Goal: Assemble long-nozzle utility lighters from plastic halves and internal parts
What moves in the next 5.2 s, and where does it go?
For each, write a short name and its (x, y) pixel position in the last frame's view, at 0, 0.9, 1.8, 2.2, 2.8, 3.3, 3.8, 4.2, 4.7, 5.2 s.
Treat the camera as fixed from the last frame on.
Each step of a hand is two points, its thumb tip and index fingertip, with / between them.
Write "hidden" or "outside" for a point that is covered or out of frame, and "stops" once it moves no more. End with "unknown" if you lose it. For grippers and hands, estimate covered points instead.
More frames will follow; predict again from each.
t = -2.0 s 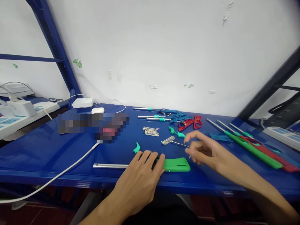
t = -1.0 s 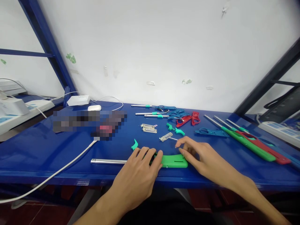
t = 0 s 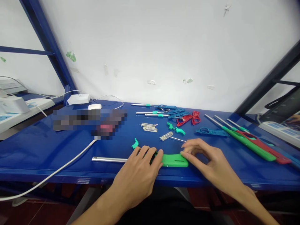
small screwdriver with red and clear handle: (181, 140) (181, 140) (181, 140) (190, 142) (225, 139) (208, 143) (207, 143) stops
right hand: (183, 154)/(182, 149) (183, 151)/(182, 148) (181, 154)/(184, 156) (193, 141)/(193, 138) (242, 129)/(233, 133) (217, 129)/(213, 138) (213, 130)/(210, 139) (210, 130)/(207, 138) (208, 131)/(207, 137) (209, 126)/(207, 136)

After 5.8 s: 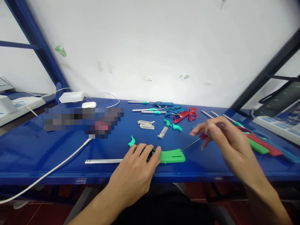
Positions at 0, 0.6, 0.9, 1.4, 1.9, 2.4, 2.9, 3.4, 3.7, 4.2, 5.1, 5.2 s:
green long-nozzle lighter: (162, 157) (163, 159) (163, 159) (163, 159) (163, 159) (163, 158) (163, 158) (163, 158) (163, 158) (163, 158) (164, 162) (160, 163)
small screwdriver with red and clear handle: (202, 137) (211, 149) (212, 152) (198, 144) (198, 142) (198, 142) (197, 145) (199, 143) (198, 145) (199, 144) (189, 140) (189, 140)
left hand: (154, 161)/(160, 149) (154, 160)/(161, 148) (158, 162)/(163, 149) (158, 162)/(163, 149) (158, 161)/(163, 149) (157, 162)/(163, 149) (158, 161)/(163, 149) (158, 162)/(164, 149) (158, 161)/(163, 149) (158, 162)/(163, 149) (159, 165)/(167, 143) (158, 168)/(172, 148)
right hand: (207, 127)/(203, 133) (226, 147)/(216, 148) (226, 153)/(215, 152) (206, 135)/(201, 132) (207, 132)/(199, 130) (206, 132)/(200, 125) (202, 139)/(199, 134) (207, 134)/(199, 127) (205, 137)/(194, 130) (205, 140)/(200, 133) (184, 172)/(176, 157) (173, 185)/(161, 168)

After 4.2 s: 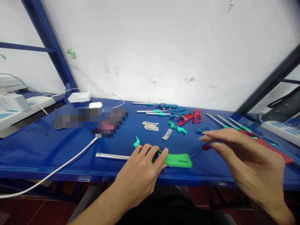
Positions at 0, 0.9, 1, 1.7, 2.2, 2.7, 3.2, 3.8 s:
green long-nozzle lighter: (168, 160) (169, 164) (165, 164) (185, 124) (185, 123) (186, 125) (183, 127) (186, 126)
small screwdriver with red and clear handle: (205, 148) (195, 144) stops
left hand: (163, 164)/(168, 151) (164, 167)/(172, 145) (163, 170)/(178, 150) (217, 153)/(193, 132) (217, 153)/(191, 131) (191, 134)/(178, 124) (196, 133)/(188, 131) (203, 141)/(196, 130)
right hand: (212, 143)/(207, 136) (189, 176)/(181, 160) (177, 188)/(166, 170) (187, 143)/(179, 128) (187, 143)/(181, 128) (192, 140)/(184, 128) (189, 144)/(175, 135) (196, 141)/(178, 151)

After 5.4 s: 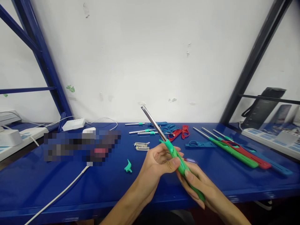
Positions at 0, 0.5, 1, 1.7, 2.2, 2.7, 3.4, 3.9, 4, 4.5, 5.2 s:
green long-nozzle lighter: (172, 150) (175, 155) (173, 157) (172, 156) (170, 157) (176, 154) (174, 156) (229, 150) (228, 149) (230, 153) (230, 153)
blue plastic lighter half: (200, 144) (200, 144) (200, 144) (200, 144) (200, 144) (200, 144) (200, 144) (200, 144) (200, 144) (191, 145) (186, 148)
left hand: (186, 160)/(179, 151) (187, 160)/(187, 158) (190, 160)/(181, 160) (180, 166)/(180, 158) (182, 171)/(177, 159) (186, 162)/(183, 155) (178, 148)/(177, 157) (166, 142)/(167, 156) (168, 146)/(169, 161) (156, 148)/(156, 157) (149, 146)/(151, 150)
right hand: (181, 169)/(179, 183) (190, 163)/(183, 190) (185, 167)/(173, 184) (184, 163)/(181, 186) (183, 163)/(178, 187) (186, 159)/(177, 180) (183, 162)/(169, 177) (234, 159)/(237, 157) (233, 158)/(237, 156) (195, 147)/(189, 142) (168, 134)/(165, 128)

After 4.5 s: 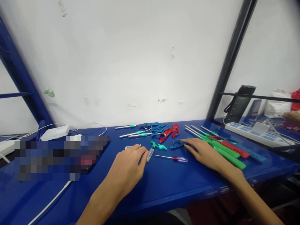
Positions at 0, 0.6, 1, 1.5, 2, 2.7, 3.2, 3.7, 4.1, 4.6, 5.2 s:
blue plastic lighter half: (159, 129) (156, 127) (160, 123) (161, 125) (160, 124) (162, 123) (149, 185) (157, 184) stops
metal nozzle with green collar and wires: (141, 135) (141, 135) (141, 135) (141, 135) (141, 135) (141, 135) (141, 135) (141, 135) (141, 136) (144, 148) (126, 175)
left hand: (145, 151)/(147, 159) (138, 150)/(141, 154) (139, 150)/(141, 154) (140, 151)/(142, 155) (124, 144)/(122, 136) (127, 163)/(124, 159) (125, 154)/(126, 157) (116, 161)/(120, 157) (111, 158)/(116, 156) (137, 161)/(144, 149) (114, 179)/(132, 171)
right hand: (185, 145)/(180, 141) (159, 135)/(156, 129) (159, 135)/(157, 129) (160, 135)/(157, 130) (160, 134)/(157, 130) (161, 127)/(160, 129) (145, 196)/(146, 197) (149, 137)/(147, 132) (146, 136)/(144, 130) (150, 145)/(146, 146) (139, 172)/(135, 168)

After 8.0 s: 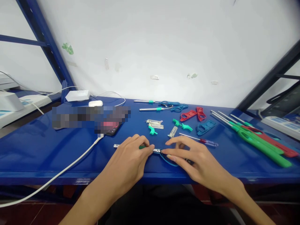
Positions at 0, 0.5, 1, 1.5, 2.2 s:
right hand: (172, 156)/(161, 154) (174, 156)/(162, 154) (172, 156)/(159, 154) (190, 143)/(185, 146) (185, 158)/(188, 158)

